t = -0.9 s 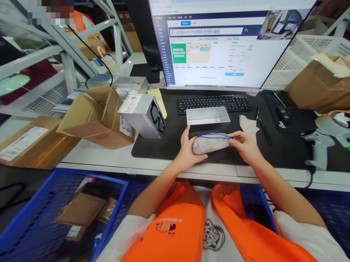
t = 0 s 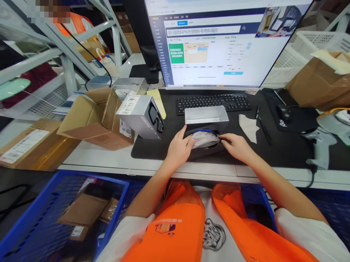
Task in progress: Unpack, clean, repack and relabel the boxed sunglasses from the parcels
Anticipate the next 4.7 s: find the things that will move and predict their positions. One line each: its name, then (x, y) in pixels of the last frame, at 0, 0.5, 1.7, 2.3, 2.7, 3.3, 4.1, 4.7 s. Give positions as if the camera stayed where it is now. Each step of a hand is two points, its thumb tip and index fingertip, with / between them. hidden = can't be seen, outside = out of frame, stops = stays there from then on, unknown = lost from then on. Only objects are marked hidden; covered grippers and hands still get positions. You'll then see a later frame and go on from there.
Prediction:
left hand: (193, 140)/(194, 135) (190, 137)/(188, 139) (195, 155)/(187, 154) (198, 162)/(192, 154) (188, 144)/(193, 144) (185, 144)/(191, 137) (188, 139)/(194, 132) (206, 134)/(213, 131)
right hand: (222, 140)/(216, 138) (221, 143)/(215, 142) (215, 150)/(223, 151) (218, 151)/(221, 148) (220, 147)/(220, 142) (224, 147)/(222, 147) (221, 145)/(217, 144) (215, 144)/(210, 135)

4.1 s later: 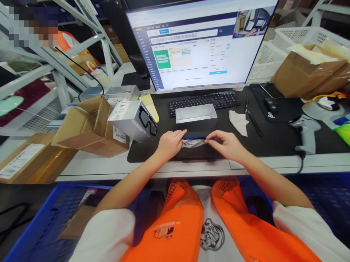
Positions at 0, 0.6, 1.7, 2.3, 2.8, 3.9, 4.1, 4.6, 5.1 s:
grey cloth pouch with sunglasses: (194, 142) (200, 134) (209, 143) hidden hidden hidden hidden hidden hidden
black zip glasses case: (197, 148) (199, 144) (212, 148) (214, 145) (207, 144) (204, 140) (208, 147) (205, 144) (217, 139)
left hand: (181, 139)/(186, 132) (197, 132)/(203, 129) (206, 165)/(209, 142) (205, 156)/(211, 135) (201, 156)/(204, 131) (197, 131)/(188, 140) (214, 136)/(208, 143) (212, 152)/(210, 127) (209, 149)/(215, 135)
right hand: (210, 141)/(207, 140) (205, 141)/(201, 133) (229, 137)/(223, 131) (227, 138)/(223, 136) (213, 153)/(210, 131) (212, 151)/(208, 130) (204, 149)/(204, 137) (204, 135)/(205, 141) (225, 130)/(227, 138)

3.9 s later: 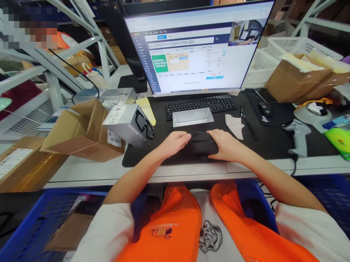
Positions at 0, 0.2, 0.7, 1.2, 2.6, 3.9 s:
black zip glasses case: (201, 144) (204, 151) (202, 148) (214, 143) (190, 109) (192, 123)
silver inner box tray: (192, 117) (192, 117) (192, 117) (192, 117) (192, 117) (195, 131)
left hand: (194, 135)/(185, 144) (211, 140)/(205, 147) (208, 156)/(206, 131) (206, 153)/(211, 139) (177, 111)/(171, 102) (181, 122)/(183, 115)
right hand: (209, 155)/(205, 133) (201, 153)/(200, 140) (201, 139)/(202, 145) (221, 134)/(223, 142) (208, 105)/(205, 98) (197, 119)/(197, 114)

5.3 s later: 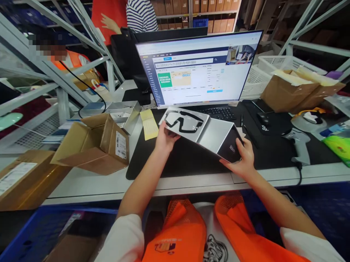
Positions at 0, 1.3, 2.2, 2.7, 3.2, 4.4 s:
silver box printed with sunglasses: (184, 124) (202, 136) (197, 134) (197, 135) (191, 130) (192, 132)
grey barcode scanner: (300, 145) (300, 145) (299, 143) (314, 152) (257, 151) (301, 148)
left hand: (164, 118)/(168, 122) (181, 136)/(176, 131) (191, 146)/(178, 125) (191, 145)/(179, 126) (185, 140)/(175, 125) (190, 155)/(187, 132)

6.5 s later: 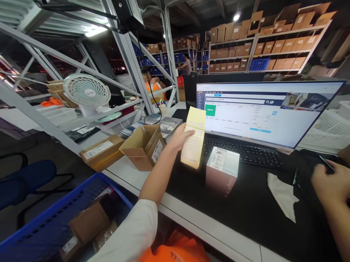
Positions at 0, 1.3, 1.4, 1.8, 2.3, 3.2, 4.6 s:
yellow sticker sheets: (194, 138) (215, 143) (216, 142) (216, 144) (215, 145) (222, 140) (223, 137)
left hand: (197, 132)/(195, 126) (206, 156)/(214, 145) (206, 156)/(214, 145) (207, 159)/(215, 149) (208, 160)/(216, 153) (211, 157)/(220, 147) (215, 151)/(222, 137)

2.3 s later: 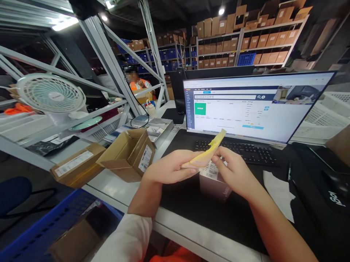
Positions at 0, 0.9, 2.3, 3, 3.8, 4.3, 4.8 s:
yellow sticker sheets: (207, 153) (214, 146) (215, 143) (175, 135) (176, 143) stops
left hand: (199, 172)/(208, 162) (204, 166)/(212, 153) (207, 159)/(215, 141) (177, 131)/(176, 124) (171, 127)/(175, 129) (175, 136)/(177, 138) (177, 144)/(178, 137)
right hand: (214, 156)/(211, 162) (216, 152)/(213, 156) (219, 148)/(218, 150) (230, 166)/(227, 172) (228, 178)/(225, 173) (227, 171)/(223, 175) (226, 169)/(227, 177)

